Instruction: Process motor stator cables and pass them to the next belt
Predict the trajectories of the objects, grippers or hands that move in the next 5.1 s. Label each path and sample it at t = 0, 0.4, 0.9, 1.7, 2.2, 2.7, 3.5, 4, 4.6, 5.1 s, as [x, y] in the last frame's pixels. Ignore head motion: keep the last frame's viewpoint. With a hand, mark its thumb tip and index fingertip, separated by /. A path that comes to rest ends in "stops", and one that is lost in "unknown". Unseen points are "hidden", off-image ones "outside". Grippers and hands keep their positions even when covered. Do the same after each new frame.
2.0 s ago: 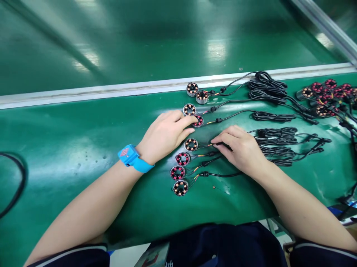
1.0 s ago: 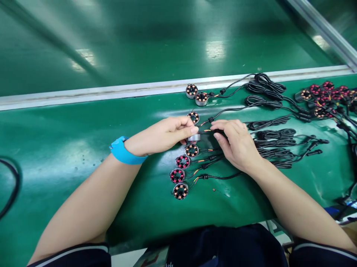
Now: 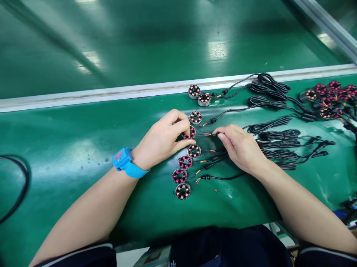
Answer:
red stator with black cable: [189, 132] [188, 139] stops
copper stator with black cable: [196, 117] [196, 117] [185, 121] [182, 122] [183, 121] [180, 127] stops
copper stator with black cable: [204, 99] [204, 99] [204, 99] [204, 99] [204, 99] [204, 99] [201, 103] [204, 113] [195, 97] [189, 105]
copper stator with black cable: [194, 91] [194, 91] [194, 91] [194, 91] [194, 91] [194, 91] [194, 91] [194, 91] [194, 82] [192, 85]
left hand: [194, 140]/[188, 136] [191, 126]/[193, 120] [187, 124]/[188, 121] [186, 127]/[188, 130] [186, 125]/[189, 125] [186, 135]/[189, 129] [200, 114]/[199, 104] [204, 120]/[202, 116] [195, 87]/[194, 85] [191, 110]/[189, 110]
right hand: [219, 136]/[213, 135] [217, 139]/[211, 139] [218, 130]/[210, 119] [225, 124]/[223, 125] [225, 124]/[224, 124] [223, 126]/[222, 124] [233, 102]/[228, 96] [226, 110]/[222, 103] [225, 110]/[223, 111] [225, 109]/[222, 110]

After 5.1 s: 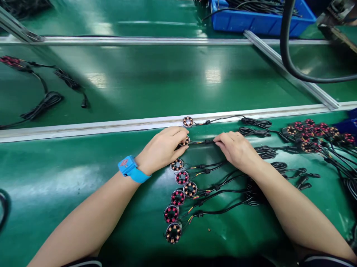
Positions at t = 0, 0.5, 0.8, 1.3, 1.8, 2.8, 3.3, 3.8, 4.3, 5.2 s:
copper stator with black cable: [185, 140] [179, 144] [179, 147] [178, 148] [177, 149] [178, 155] stops
copper stator with black cable: [188, 122] [188, 122] [188, 122] [188, 122] [188, 122] [187, 122] [181, 135] [181, 140] [178, 141] [178, 146]
left hand: [186, 144]/[184, 145] [183, 146]/[181, 146] [186, 154]/[179, 152] [185, 156]/[188, 147] [184, 156]/[185, 153] [183, 131]/[185, 123] [184, 140]/[182, 134] [182, 142]/[185, 139] [185, 146]/[186, 141] [180, 159]/[179, 154]
right hand: [217, 143]/[214, 143] [219, 143]/[212, 142] [218, 146]/[211, 145] [217, 146]/[210, 146] [214, 148]/[208, 147] [213, 151]/[207, 151] [216, 144]/[209, 125] [218, 139]/[213, 138] [218, 139]/[212, 138] [242, 138]/[247, 133]

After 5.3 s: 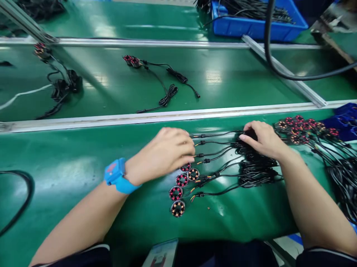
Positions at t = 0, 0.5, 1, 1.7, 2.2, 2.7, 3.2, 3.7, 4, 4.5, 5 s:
copper stator with black cable: [178, 208] [178, 208] [179, 191] [251, 159] hidden hidden hidden hidden hidden hidden hidden
red stator with black cable: [182, 179] [182, 179] [181, 166] hidden hidden hidden hidden hidden hidden hidden hidden
copper stator with black cable: [193, 174] [193, 174] [194, 167] [267, 155] hidden hidden hidden hidden hidden hidden hidden
copper stator with black cable: [181, 143] [181, 143] [192, 141] hidden hidden hidden hidden hidden hidden hidden hidden
copper stator with black cable: [182, 134] [186, 133] [205, 131] hidden hidden hidden hidden hidden hidden hidden hidden
pair of red stators with black cables: [132, 61] [132, 61] [132, 61] [132, 61] [132, 61] [132, 61] [132, 61] [183, 42] [189, 46] [225, 102] [233, 94]
left hand: [194, 162]/[192, 156] [184, 183]/[177, 165] [191, 196]/[192, 163] [253, 171]/[265, 142] [232, 210]/[256, 190] [232, 224]/[242, 197] [236, 223]/[247, 200] [237, 206]/[248, 197] [240, 235]/[246, 199] [240, 230]/[245, 199] [240, 237]/[244, 200]
right hand: [240, 137]/[244, 131] [245, 162]/[248, 139] [256, 220]/[254, 169] [317, 204]/[341, 186] [242, 142]/[250, 126] [259, 124]/[264, 111] [217, 92]/[225, 94] [234, 82]/[237, 81] [236, 89]/[241, 86] [259, 146]/[270, 141] [224, 106]/[229, 86]

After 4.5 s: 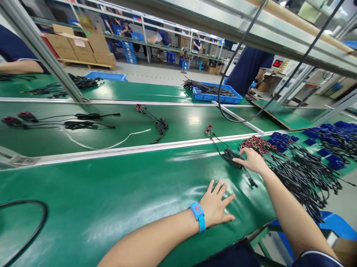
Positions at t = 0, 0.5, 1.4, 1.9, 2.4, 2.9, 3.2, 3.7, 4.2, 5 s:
pair of red stators with black cables: [209, 131] [212, 129] [178, 167] stops
red and copper stator pair with black cables: [141, 108] [141, 108] [141, 108] [141, 108] [169, 108] [191, 123] [195, 124] [196, 123] [185, 139] [181, 168]
left hand: [237, 219]/[235, 194] [237, 222]/[234, 195] [224, 231]/[225, 206] [222, 230]/[225, 206] [222, 229]/[225, 206] [224, 228]/[226, 206] [224, 229]/[227, 206] [220, 214]/[224, 207] [221, 223]/[226, 207] [221, 215]/[226, 208]
right hand: [234, 156]/[240, 153] [208, 136]/[209, 125] [197, 156]/[194, 147] [178, 129]/[182, 125] [194, 124]/[195, 121] [226, 150]/[227, 146] [204, 134]/[205, 126] [192, 127]/[197, 120] [181, 145]/[180, 137] [178, 136]/[179, 136]

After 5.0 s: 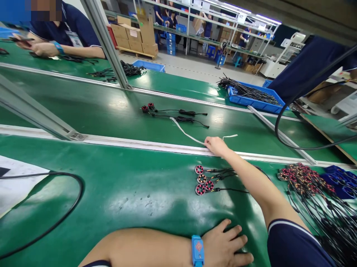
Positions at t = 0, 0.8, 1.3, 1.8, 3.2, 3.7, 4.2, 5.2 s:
pair of red stators with black cables: [200, 180] [200, 180] [200, 180] [200, 180] [200, 180] [200, 180] [200, 180] [203, 191]
pair of red stators with black cables: [148, 108] [148, 108] [161, 109] [192, 119] [216, 133] [202, 163] stops
right hand: [206, 142]/[207, 143] [191, 123]/[200, 109] [202, 123]/[202, 115] [231, 138]/[233, 132] [212, 139]/[211, 134] [201, 166]/[192, 152] [258, 196]/[258, 188] [266, 185]/[267, 176]

